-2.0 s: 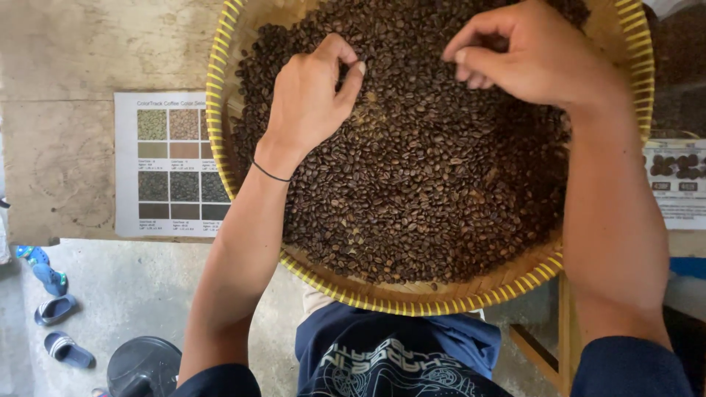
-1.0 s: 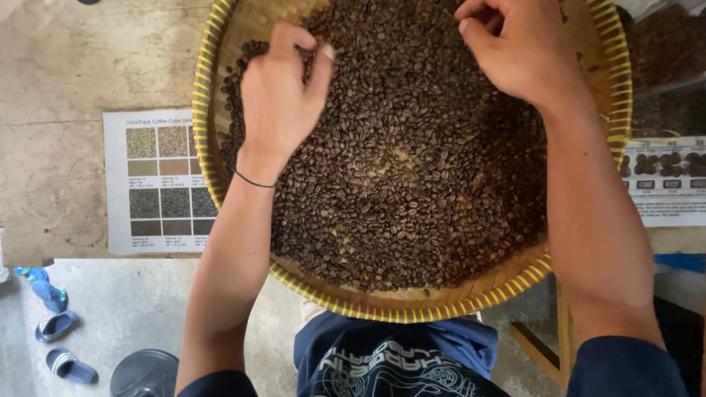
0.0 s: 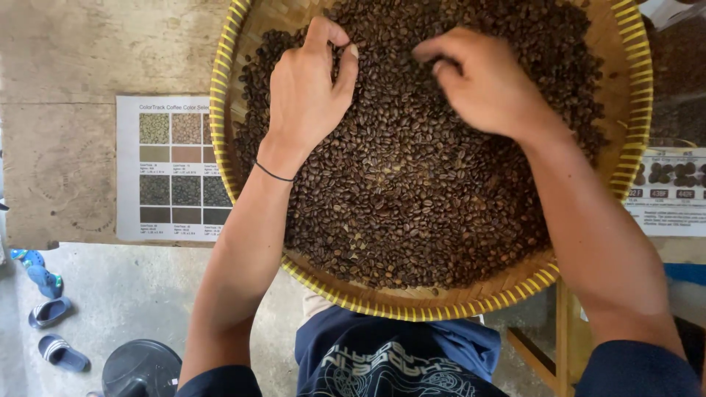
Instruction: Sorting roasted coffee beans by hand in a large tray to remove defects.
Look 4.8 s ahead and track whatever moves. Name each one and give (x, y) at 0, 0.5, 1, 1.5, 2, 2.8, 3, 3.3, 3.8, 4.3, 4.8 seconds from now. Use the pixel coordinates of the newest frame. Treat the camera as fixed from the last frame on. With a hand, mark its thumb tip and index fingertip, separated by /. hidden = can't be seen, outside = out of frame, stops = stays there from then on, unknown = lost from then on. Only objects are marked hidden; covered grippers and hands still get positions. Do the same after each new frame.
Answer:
pile of roasted coffee beans: (414, 138) (413, 139) (408, 141) (423, 141) (423, 141) (445, 143) (441, 141) (430, 143) (424, 140) stops
left hand: (349, 49)/(340, 47) (350, 48)/(340, 46) (351, 50)/(342, 51) (352, 5)/(384, 26) (529, 94)/(567, 46) (500, 210)/(504, 145) (514, 257)/(533, 203) (490, 207)/(517, 146) (404, 62)/(406, 25) (394, 48)/(399, 19) (372, 38)/(380, 24)
right hand: (442, 66)/(414, 52) (425, 106)/(404, 122) (456, 37)/(438, 38) (449, 22)/(404, 50) (487, 70)/(448, 68) outside outside (642, 53)/(623, 28) (552, 51)/(559, 17) (448, 86)/(444, 47) (387, 171)/(366, 128)

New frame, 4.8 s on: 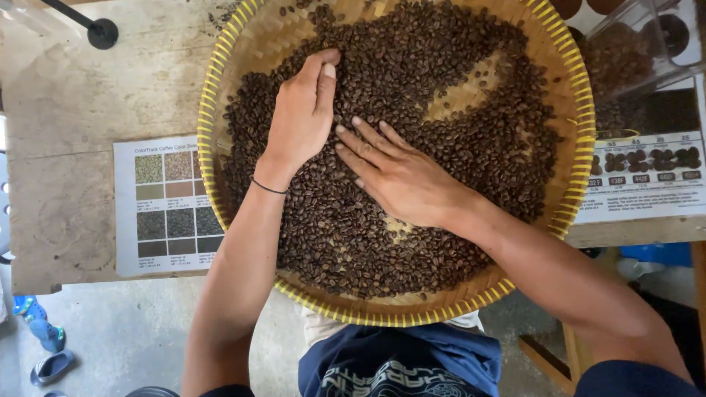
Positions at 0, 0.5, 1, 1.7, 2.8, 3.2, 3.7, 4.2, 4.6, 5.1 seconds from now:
left hand: (331, 68)/(339, 56) (340, 84)/(344, 67) (347, 88)/(352, 73) (343, 88)/(355, 67) (352, 115)/(365, 111) (339, 105)/(346, 108) (338, 98)/(350, 85) (375, 141)/(385, 121) (376, 158)/(380, 152) (385, 117)/(396, 111)
right hand: (361, 183)/(338, 146) (389, 174)/(377, 169) (462, 76)/(446, 65) (438, 128)/(421, 122) (395, 101)/(375, 86) (384, 144)/(363, 140) (365, 221)/(349, 175) (429, 144)/(410, 116) (461, 112)/(455, 98) (431, 107)/(431, 95)

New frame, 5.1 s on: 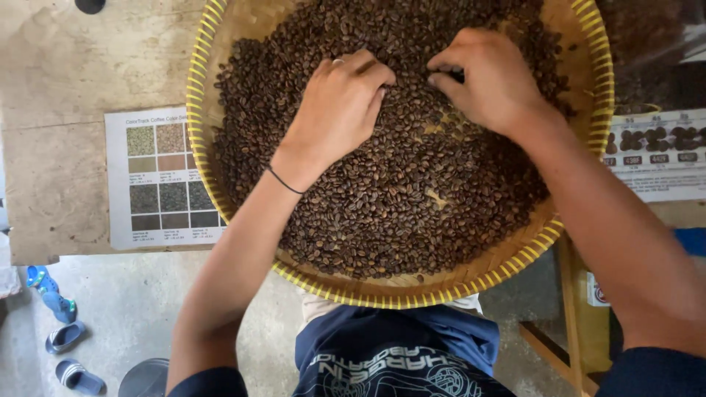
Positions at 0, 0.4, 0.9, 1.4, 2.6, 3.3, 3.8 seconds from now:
left hand: (380, 89)/(391, 83) (374, 90)/(385, 80) (396, 96)/(395, 93) (376, 76)/(366, 81) (389, 115)/(386, 107) (421, 171)/(425, 162) (403, 116)/(402, 107)
right hand: (430, 80)/(431, 67) (438, 81)/(441, 68) (446, 70)/(446, 48) (414, 117)/(412, 116) (406, 136)/(404, 135) (430, 105)/(436, 106) (433, 92)/(425, 94)

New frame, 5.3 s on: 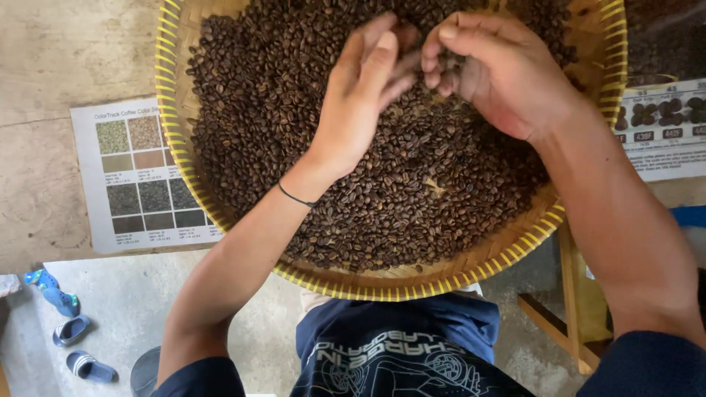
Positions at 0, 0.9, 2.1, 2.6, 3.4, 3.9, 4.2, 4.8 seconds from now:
small handful of defective coffee beans: hidden hidden hidden (396, 103) hidden hidden hidden (384, 118)
left hand: (388, 46)/(390, 17) (433, 110)/(441, 108) (416, 65)/(405, 92) (412, 59)/(423, 89) (365, 151)/(369, 155) (365, 170)/(377, 163) (375, 151)/(376, 156) (396, 92)/(410, 103)
right hand: (443, 36)/(429, 55) (466, 124)/(463, 111) (465, 89)/(462, 84) (451, 113)/(458, 109) (409, 156)/(400, 149) (400, 157)/(402, 148) (403, 153)/(404, 139) (394, 111)/(399, 105)

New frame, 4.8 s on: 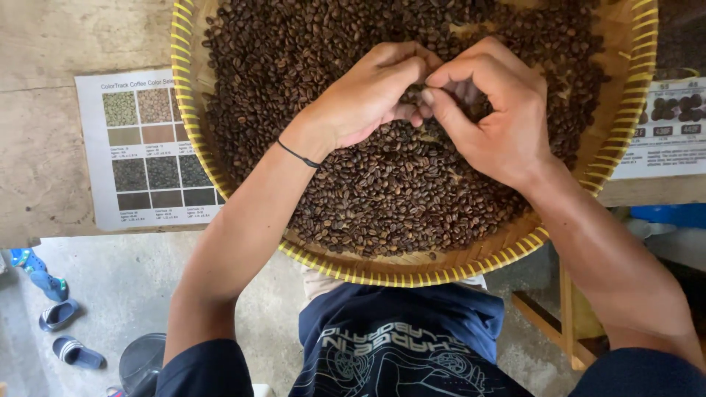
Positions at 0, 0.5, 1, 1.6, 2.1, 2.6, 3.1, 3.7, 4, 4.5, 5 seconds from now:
pile of roasted coffee beans: (399, 101) (399, 101) (399, 101) (399, 101) (399, 101) (399, 101) (399, 101) (399, 101) (399, 101) (399, 101) (387, 93)
left hand: (426, 70)/(440, 82) (378, 8)/(402, 44) (346, 2)/(370, 27) outside/(358, 58) outside/(356, 61) (383, 3)/(388, 70) (398, 16)/(376, 76) (342, 5)/outside (347, 9)/(343, 30) (326, 49)/(326, 51) (328, 1)/(325, 19)
right hand: (426, 87)/(433, 81) (392, 144)/(383, 119) (378, 135)/(371, 120) (387, 60)/(383, 61) (392, 126)/(382, 113) (396, 95)/(398, 86) (403, 83)/(402, 79) (413, 116)/(406, 110) (367, 110)/(355, 95) (364, 88)/(365, 85) (321, 150)/(316, 154)

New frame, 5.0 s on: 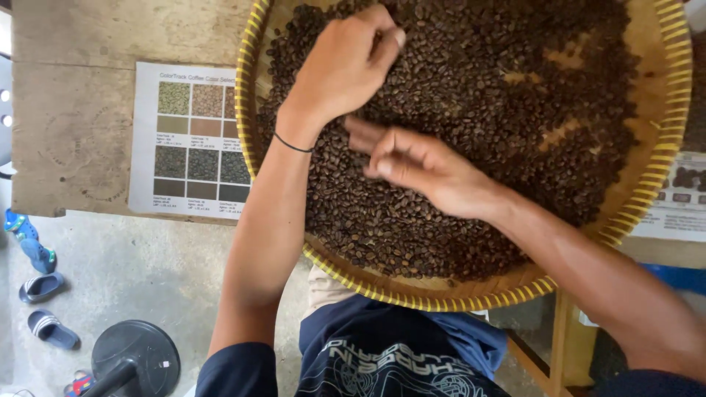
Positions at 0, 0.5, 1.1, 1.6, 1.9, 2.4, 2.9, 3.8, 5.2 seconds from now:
pile of roasted coffee beans: (443, 127) (445, 129) (454, 128) (454, 128) (454, 128) (454, 128) (463, 127) (458, 129) (454, 118)
small handful of defective coffee beans: hidden hidden (424, 74) (452, 88) (488, 94) hidden hidden hidden hidden
left hand: (401, 36)/(393, 50) (395, 42)/(396, 38) (427, 38)/(444, 49) (435, 37)/(482, 49) (477, 51)/(533, 56) (550, 91)/(597, 24) (516, 129)/(548, 69) (501, 154)/(524, 87) (400, 44)/(412, 39)
right hand: (377, 171)/(373, 173) (532, 54)/(529, 57) (515, 56)/(506, 55) (530, 59)/(520, 29) (529, 55)/(500, 36) (499, 80)/(476, 67) (605, 59)/(615, 132) outside (484, 88)/(467, 81)

